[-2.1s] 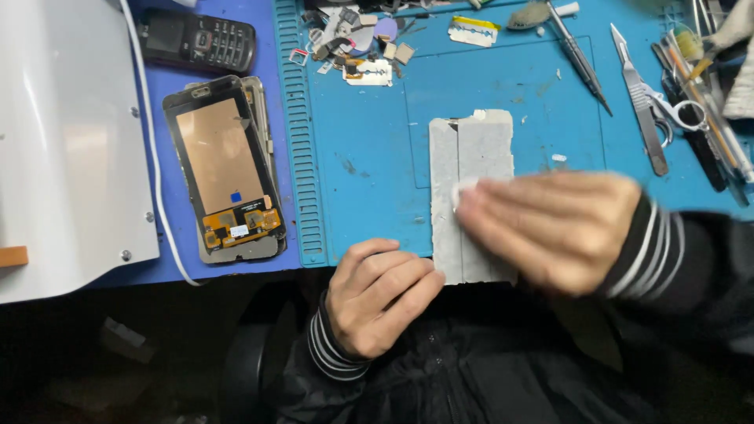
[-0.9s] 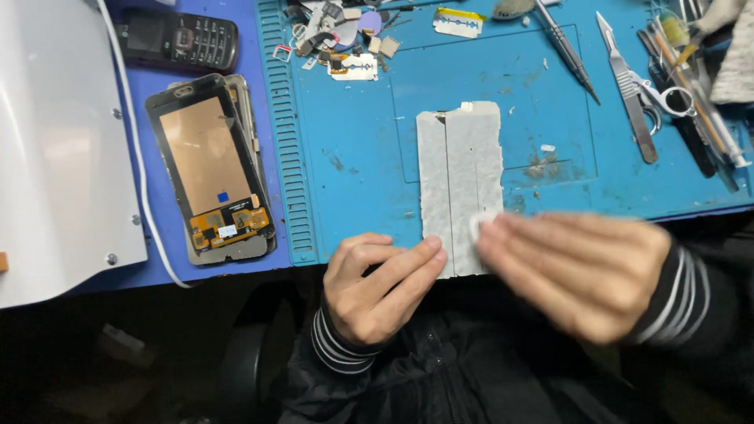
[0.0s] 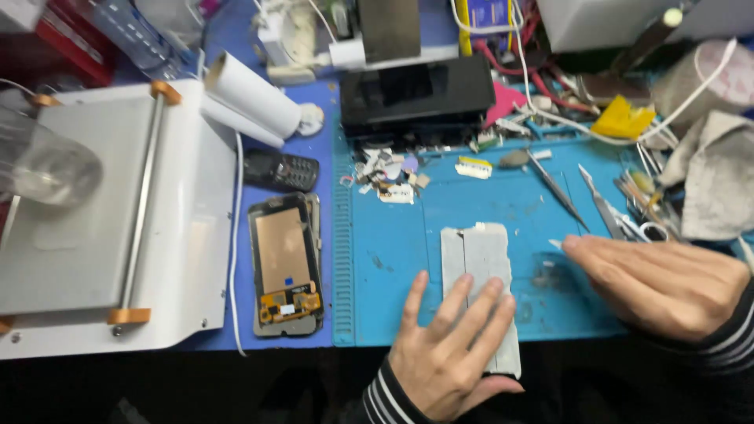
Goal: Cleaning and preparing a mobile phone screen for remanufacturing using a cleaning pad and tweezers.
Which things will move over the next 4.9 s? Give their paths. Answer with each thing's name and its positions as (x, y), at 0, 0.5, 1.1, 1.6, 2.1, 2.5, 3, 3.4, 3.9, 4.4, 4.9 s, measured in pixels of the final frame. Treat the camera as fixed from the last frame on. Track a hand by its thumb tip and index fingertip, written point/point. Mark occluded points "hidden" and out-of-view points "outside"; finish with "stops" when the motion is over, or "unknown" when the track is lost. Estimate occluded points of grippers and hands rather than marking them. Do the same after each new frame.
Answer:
phone screen covered in white tape: (479, 300) (477, 307) (415, 280) (427, 269) (501, 312) (494, 321) (491, 320) (496, 322) (485, 316) stops
small white pad-like piece with dark circles: (557, 244) (552, 248) (551, 244) (547, 244) (549, 247) (553, 248) (546, 256) (535, 281) (503, 330) (512, 273) (507, 267)
left hand: (522, 380)/(507, 303) (491, 331)/(502, 306) (407, 295)/(391, 273) (409, 275)/(416, 251) (475, 332)/(462, 348) (477, 357)/(488, 344) (493, 355)/(508, 340) (494, 360)/(503, 349) (481, 351)/(476, 351) (480, 357)/(468, 357) (480, 362)/(470, 356)
right hand: (596, 271)/(579, 245) (587, 269)/(571, 249) (574, 258)/(567, 234) (571, 261)/(562, 237) (575, 261)/(566, 240) (578, 262)/(568, 240) (576, 272)/(561, 250) (567, 305)/(549, 280) (530, 357)/(512, 333) (531, 307)/(515, 290) (523, 301)/(509, 285)

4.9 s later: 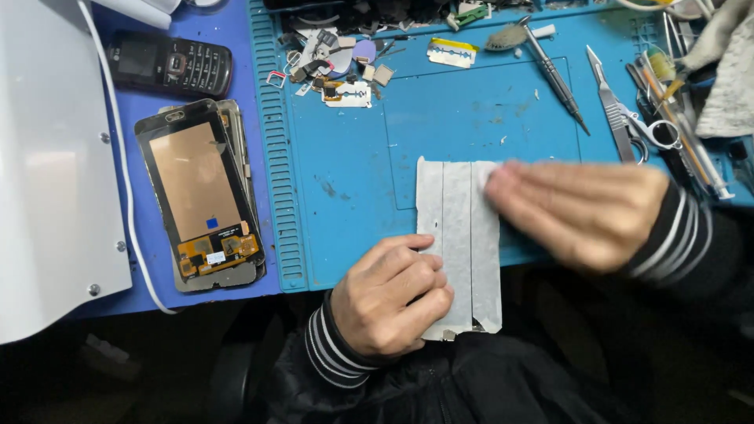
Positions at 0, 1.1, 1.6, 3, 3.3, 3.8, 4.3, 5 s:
small white pad-like piece with dark circles: (488, 179) (464, 217) (454, 216) (418, 200) (421, 174) (418, 181) (411, 233) (501, 161)
left hand: (455, 301)/(443, 292) (452, 295)/(445, 295) (448, 286)/(448, 292) stops
right hand: (507, 221)/(489, 202) (488, 253)/(468, 233) (477, 246)/(456, 224) (446, 218)/(424, 202) (441, 221)/(419, 202) (443, 217)/(421, 200) (444, 243)/(416, 224) (551, 169)/(518, 147)

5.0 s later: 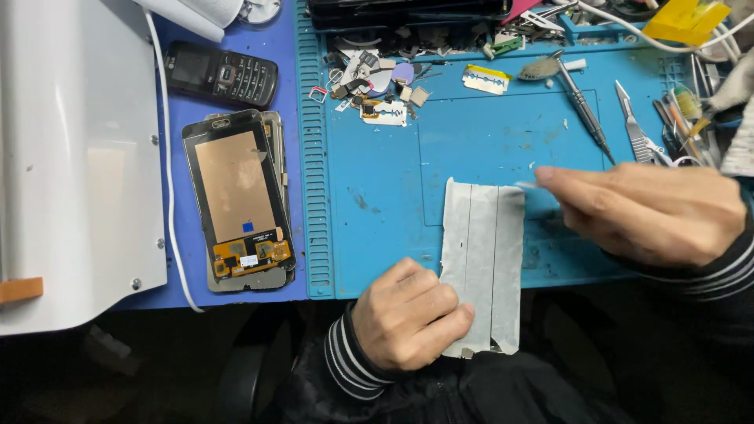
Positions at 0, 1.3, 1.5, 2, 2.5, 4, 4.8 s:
small white pad-like piece with dark circles: (527, 184) (469, 188) (463, 189) (459, 209) (460, 211) (462, 198) (458, 189)
right hand: (575, 195)/(545, 172) (497, 182)/(482, 179) (486, 178)/(482, 193) (479, 216)/(478, 213) (478, 221)/(476, 212) (487, 201)/(482, 199) (485, 192)/(482, 188)

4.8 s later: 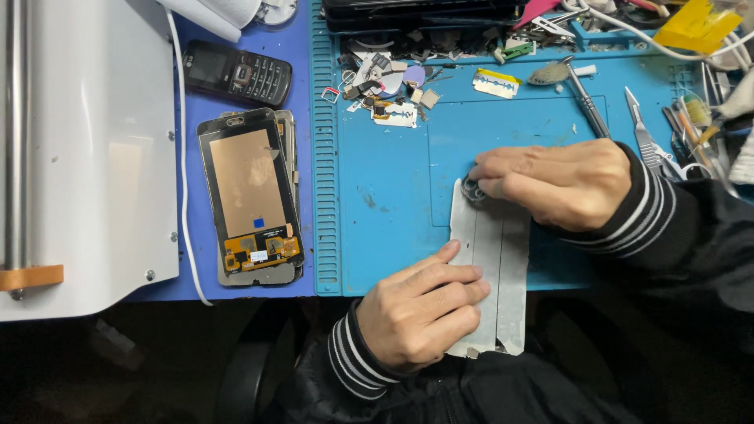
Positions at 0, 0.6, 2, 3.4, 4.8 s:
small white pad-like piece with dark circles: (474, 188) (512, 166) (472, 188) (499, 195) (484, 189)
right hand: (500, 192)/(498, 188) (550, 162)/(530, 152) (502, 185)/(486, 181) (523, 191)/(507, 189) (513, 185)/(496, 179)

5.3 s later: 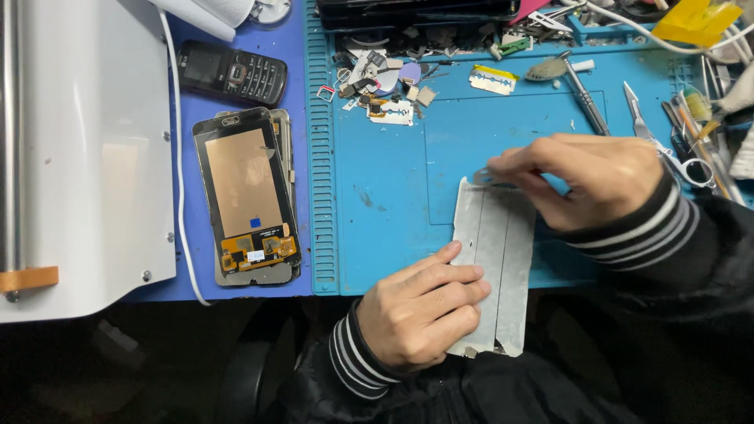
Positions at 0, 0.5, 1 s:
small white pad-like piece with dark circles: (485, 178) (535, 198) (514, 207)
right hand: (515, 167)/(503, 163) (557, 225)/(537, 178) (544, 231)/(528, 218)

